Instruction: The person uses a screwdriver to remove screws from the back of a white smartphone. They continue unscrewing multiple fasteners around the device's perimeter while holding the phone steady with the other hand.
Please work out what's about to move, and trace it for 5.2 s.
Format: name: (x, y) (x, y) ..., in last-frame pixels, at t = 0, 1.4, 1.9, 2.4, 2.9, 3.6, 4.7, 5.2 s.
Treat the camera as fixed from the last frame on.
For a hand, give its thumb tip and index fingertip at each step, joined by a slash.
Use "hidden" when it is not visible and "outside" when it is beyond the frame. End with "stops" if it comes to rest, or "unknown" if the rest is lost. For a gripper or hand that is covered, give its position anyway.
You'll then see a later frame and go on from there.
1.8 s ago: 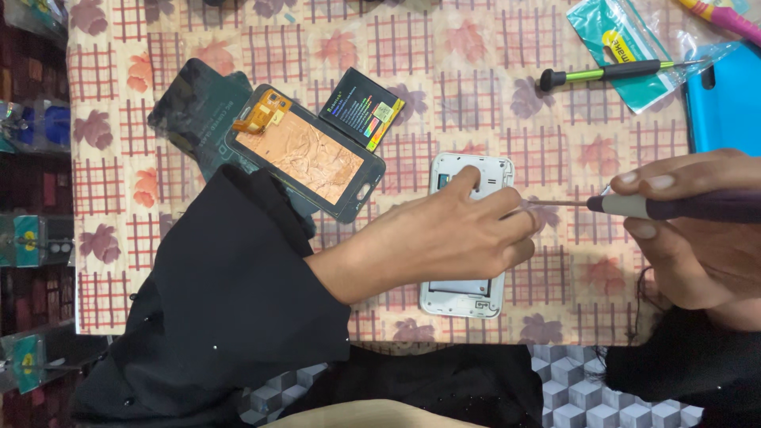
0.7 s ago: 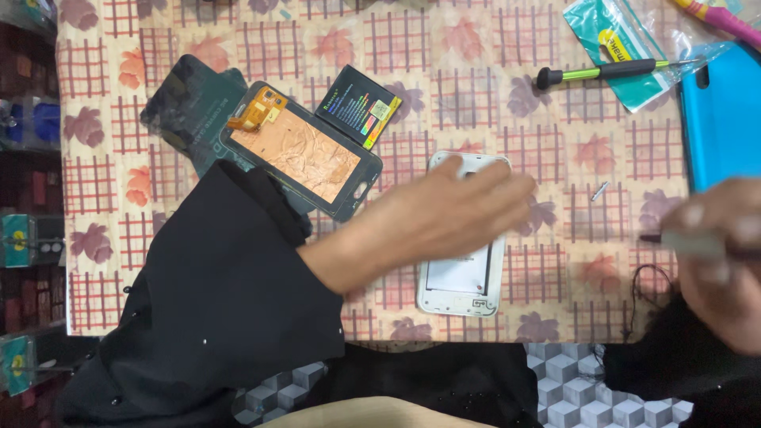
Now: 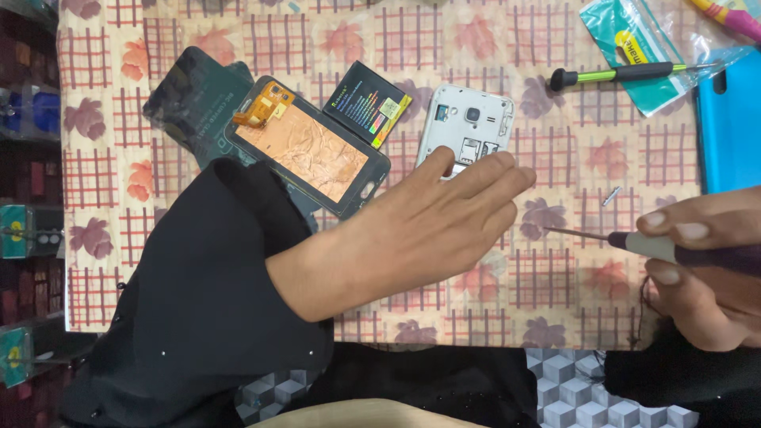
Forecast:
purple and white screwdriver: (687, 253) (610, 256) (595, 257) (582, 258) (596, 264) (591, 271) (593, 284) (593, 273)
white smartphone body: (461, 164) (465, 173) (467, 174) (468, 175) (481, 185) (484, 185) (486, 185) (479, 185)
left hand: (466, 214)/(476, 195) (459, 239)/(487, 201) (466, 246)/(485, 200) (465, 257)/(493, 200) (479, 275)/(513, 212) (483, 268)/(513, 214) (484, 226)/(479, 218) unknown
right hand: (649, 257)/(646, 278) (588, 275)/(591, 230) (570, 289)/(569, 242) (578, 281)/(535, 250) (555, 289)/(571, 251) (594, 291)/(552, 263) (574, 298)/(538, 258) (616, 296)/(574, 261)

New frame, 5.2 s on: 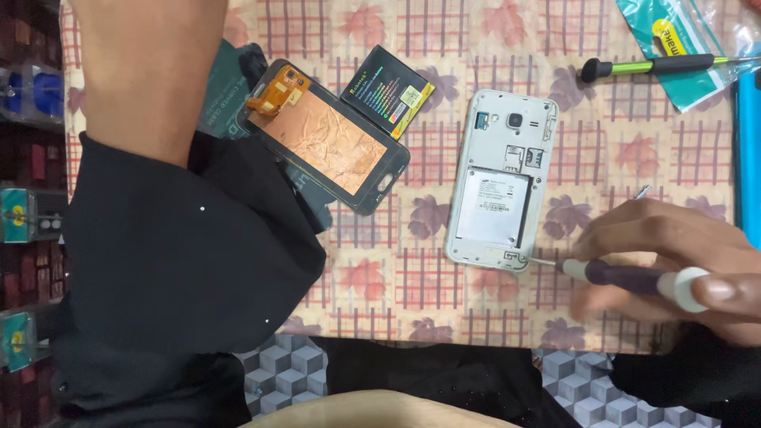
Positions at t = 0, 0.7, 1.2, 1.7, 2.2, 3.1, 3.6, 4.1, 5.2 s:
purple and white screwdriver: (618, 277) (619, 282) (623, 286) (622, 253) (624, 279) (616, 303) (615, 279) (621, 301) (688, 246)
white smartphone body: (502, 181) (502, 181) (509, 179) (509, 178) (511, 179) (511, 179) (511, 179) (507, 179) (505, 210)
black phone battery: (388, 92) (388, 92) (388, 92) (388, 92) (388, 92) (388, 92) (388, 92) (388, 92) (405, 82)
right hand: (642, 302)/(597, 263) (643, 316)/(586, 265) (626, 316)/(590, 269) (618, 282)/(598, 258) (605, 309)/(590, 276) (648, 324)/(589, 283) (646, 304)/(582, 272) (586, 316)/(580, 267) (632, 267)/(652, 219)

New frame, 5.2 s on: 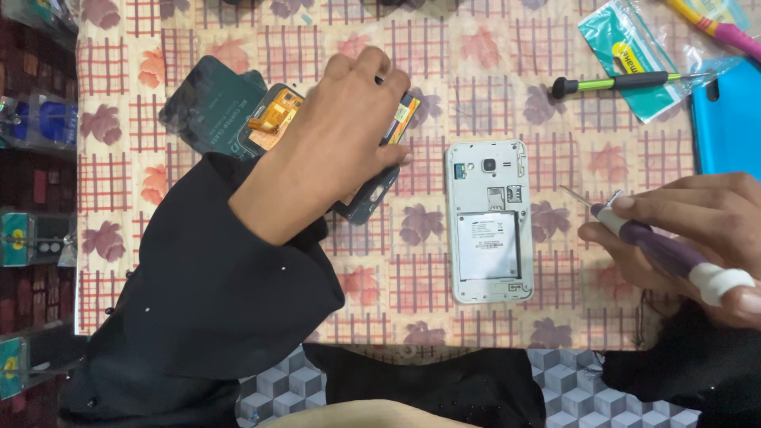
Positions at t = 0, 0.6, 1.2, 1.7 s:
purple and white screwdriver: (656, 246) (642, 250) (624, 254) (591, 233)
black phone battery: (390, 107) (499, 249) (503, 253) (499, 266)
left hand: (400, 151)/(402, 80) (484, 252)/(551, 215) (453, 292)/(561, 245) (465, 278)/(513, 232)
right hand: (609, 269)/(622, 224) (681, 298)/(629, 212) (673, 307)/(619, 218) (577, 236)/(650, 210)

